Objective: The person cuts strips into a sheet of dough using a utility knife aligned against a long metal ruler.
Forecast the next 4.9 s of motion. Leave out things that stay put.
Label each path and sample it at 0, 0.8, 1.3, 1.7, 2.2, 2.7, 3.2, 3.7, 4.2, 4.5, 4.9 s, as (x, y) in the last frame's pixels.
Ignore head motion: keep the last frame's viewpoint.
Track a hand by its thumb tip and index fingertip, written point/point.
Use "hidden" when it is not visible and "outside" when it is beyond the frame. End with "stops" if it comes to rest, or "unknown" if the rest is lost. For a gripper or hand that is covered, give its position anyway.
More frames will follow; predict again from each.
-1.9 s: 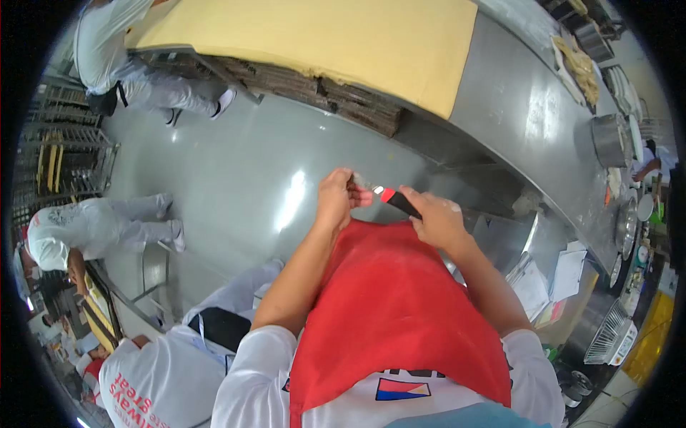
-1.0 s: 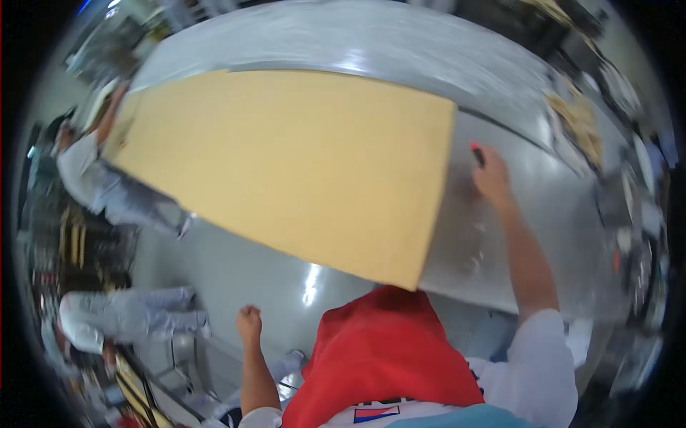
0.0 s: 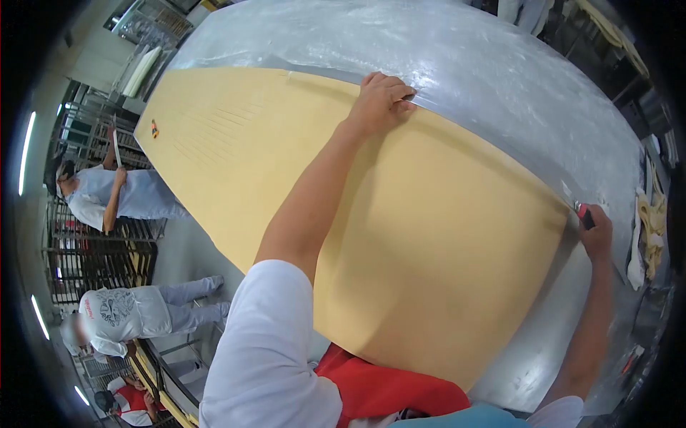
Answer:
red and black utility knife: (582, 211) (580, 213) (577, 212) (585, 218) (574, 229) (573, 224) (572, 224) (564, 151) (324, 61) (313, 63) (308, 64)
long metal ruler: (488, 142) (486, 146) (483, 144) (524, 166) (529, 173) (526, 169) (523, 169) (528, 172) stops
left hand: (412, 105)/(411, 95) (411, 117)/(407, 105) (410, 119)/(407, 103) (437, 136)/(432, 114) (440, 137)/(440, 117) (440, 137)/(440, 116) (438, 138)/(440, 117) (436, 139)/(434, 122) (441, 115)/(440, 100) (419, 114)/(433, 100) (421, 115)/(436, 102)
right hand: (585, 224)/(585, 206) (581, 224)/(581, 208) (579, 222)/(580, 206) (586, 230)/(588, 213) (581, 235)/(585, 219) (580, 229)/(582, 213) (579, 228)/(582, 214) (569, 170)/(569, 148) (334, 69)/(325, 53) (323, 68)/(314, 58) (317, 67)/(308, 60)

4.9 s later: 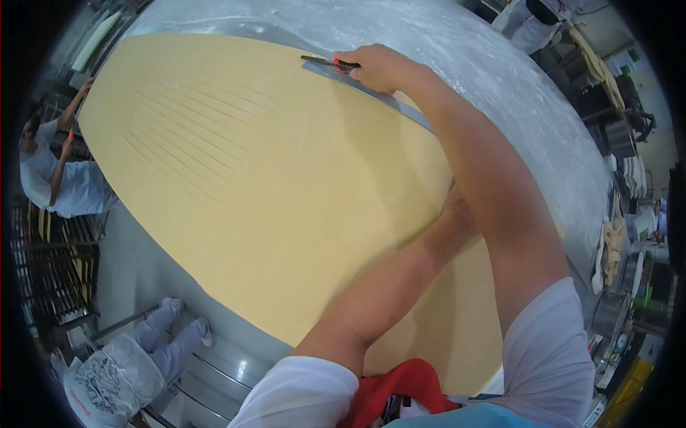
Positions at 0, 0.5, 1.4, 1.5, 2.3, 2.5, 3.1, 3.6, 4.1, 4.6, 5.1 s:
red and black utility knife: (338, 65) (365, 77) (539, 204) (544, 211) (572, 242) (571, 241) (577, 249) (589, 263) (571, 242) (575, 238) (577, 242)
long metal ruler: (427, 124) (427, 124) (427, 124) (427, 124) (427, 124) (427, 124) (427, 124) (427, 124) (496, 175) (505, 173) (507, 175)
left hand: (475, 170)/(491, 157) (508, 187)/(511, 165) (512, 209)/(500, 195) (523, 207)/(500, 199) (538, 216)/(564, 188) (546, 226)/(560, 231) (548, 229)/(565, 238) (546, 226)/(568, 238) (488, 167)/(492, 154) (489, 157)/(486, 146) (491, 158)/(488, 146)
right hand: (353, 73)/(336, 59) (393, 82)/(373, 86) (553, 213)/(536, 203) (558, 220)/(542, 211) (579, 251)/(571, 244) (577, 252)/(568, 245) (584, 261)/(575, 252) (587, 275)/(590, 261) (570, 255)/(574, 247) (574, 248)/(578, 238) (576, 250)/(580, 242)

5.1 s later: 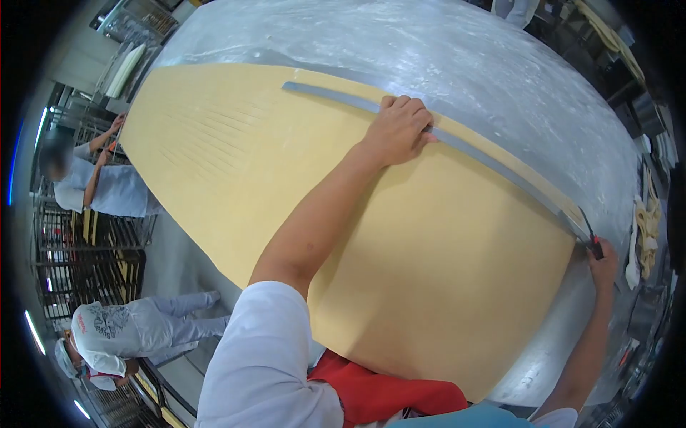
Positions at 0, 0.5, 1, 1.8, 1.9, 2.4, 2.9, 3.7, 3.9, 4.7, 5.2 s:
red and black utility knife: (593, 241) (597, 241) (602, 237) (592, 238) (591, 237) (591, 235) (542, 129) (332, 77) (330, 78) (397, 93) (518, 157)
long metal ruler: (491, 162) (497, 166) (547, 189) (534, 184) (534, 183) (533, 185) (474, 148) stops
left hand: (435, 139)/(428, 125) (440, 139)/(435, 126) (495, 169)/(497, 149) (475, 156)/(480, 136) (476, 157)/(481, 137) (474, 156)/(479, 137) (480, 169)/(481, 152) (448, 141)/(466, 130) (457, 144)/(474, 132) (497, 179)/(490, 161) (500, 174)/(491, 162)
right hand: (592, 251)/(597, 239) (593, 254)/(600, 241) (602, 246)/(608, 240) (594, 246)/(601, 235) (593, 245)/(601, 235) (593, 243)/(599, 234) (552, 151)/(544, 125) (345, 83)/(332, 70) (342, 82)/(328, 69) (424, 96)/(408, 99) (544, 169)/(521, 162)

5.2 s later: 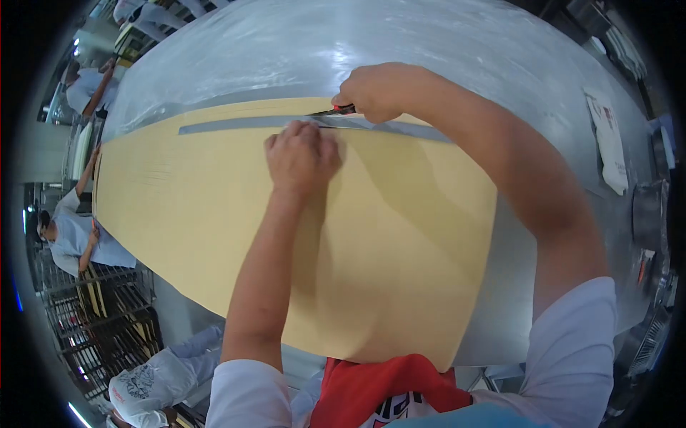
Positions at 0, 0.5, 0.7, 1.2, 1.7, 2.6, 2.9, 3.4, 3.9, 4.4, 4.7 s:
red and black utility knife: (337, 110) (470, 129) (491, 134) (491, 134) (533, 150) (518, 133) (531, 133) (530, 137) (536, 143) (521, 145) (515, 143)
long metal ruler: (405, 128) (405, 128) (405, 128) (405, 128) (405, 128) (400, 106) (409, 109) (411, 112) (412, 120) (428, 127) (423, 128)
left hand: (328, 135)/(318, 128) (366, 126)/(328, 145) (356, 126)/(324, 112) (420, 129)/(470, 132) (422, 134)/(480, 138) (280, 114)/(277, 102) (282, 114)/(276, 104) (288, 115)/(281, 105) (308, 114)/(304, 104) (351, 118)/(343, 100) (354, 123)/(350, 102)
right hand: (374, 105)/(349, 112) (501, 134)/(469, 129) (522, 140)/(493, 134) (520, 146)/(497, 139) (553, 157)/(535, 146) (521, 149)/(522, 133) (534, 145)/(536, 129) (531, 151)/(535, 137) (536, 154)/(540, 143) (533, 152)/(535, 141) (530, 150)/(531, 139)

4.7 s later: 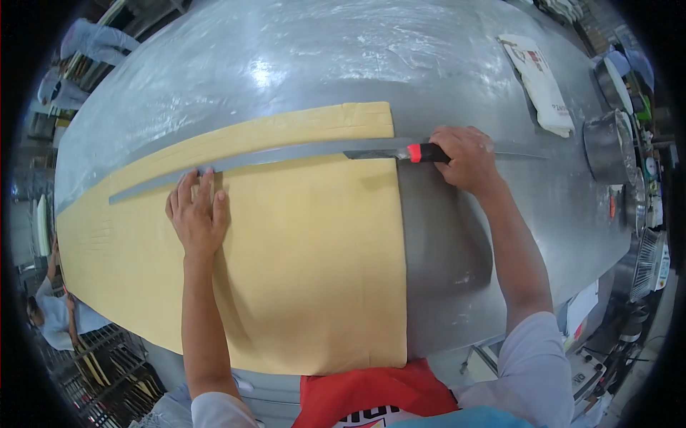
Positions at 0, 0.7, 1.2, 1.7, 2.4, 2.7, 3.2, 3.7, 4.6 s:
red and black utility knife: (414, 153) (410, 152) (286, 92) (127, 183) (121, 190) (133, 184) (223, 156) (385, 143) (439, 142)
long metal ruler: (327, 148) (327, 151) (303, 149) stops
left hand: (218, 192)/(209, 170) (218, 193)/(210, 170) (220, 195)/(213, 176) (209, 188)/(214, 163) (216, 174)/(231, 158) (238, 184)/(228, 168) (233, 185)/(219, 181) (260, 171)/(222, 168) (302, 167)/(375, 144)
right hand: (436, 155)/(434, 142) (431, 153)/(431, 142) (300, 112)/(300, 97) (134, 183)/(127, 177) (125, 186)/(124, 185) (138, 175)/(141, 181) (250, 142)/(229, 152) (430, 138)/(400, 143) (469, 141)/(440, 138)

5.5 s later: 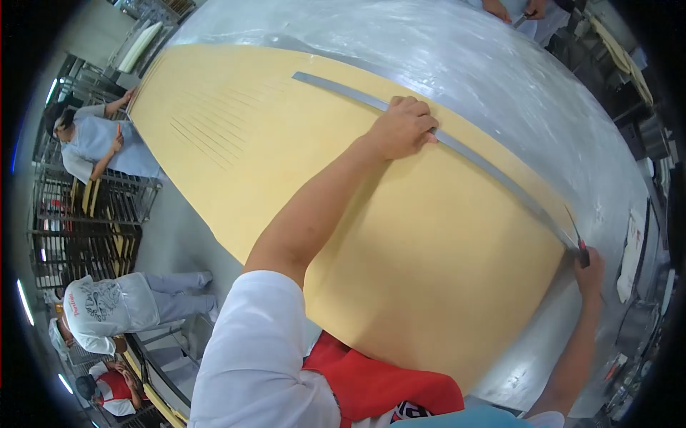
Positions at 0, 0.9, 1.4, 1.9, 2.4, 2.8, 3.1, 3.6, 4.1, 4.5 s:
red and black utility knife: (581, 245) (590, 253) (585, 252) (577, 252) (575, 251) (576, 251) (594, 236) (471, 113) (369, 81) (350, 72)
long metal ruler: (493, 171) (503, 192) (501, 196) (484, 192) (480, 194) (479, 195) (481, 179) stops
left hand: (433, 140)/(435, 127) (452, 153)/(452, 143) (506, 187)/(511, 167) (508, 196)/(513, 172) (506, 198)/(510, 172) (505, 199)/(511, 174) (503, 200)/(508, 175) (517, 209)/(516, 185) (503, 181)/(511, 176) (508, 179)/(520, 179)
right hand: (579, 260)/(585, 248) (584, 268)/(590, 255) (586, 262)/(591, 256) (583, 260)/(588, 255) (581, 260)/(587, 253) (582, 259)/(587, 253) (589, 248)/(594, 243) (485, 130)/(474, 105) (384, 89)/(371, 75) (374, 75)/(355, 73)

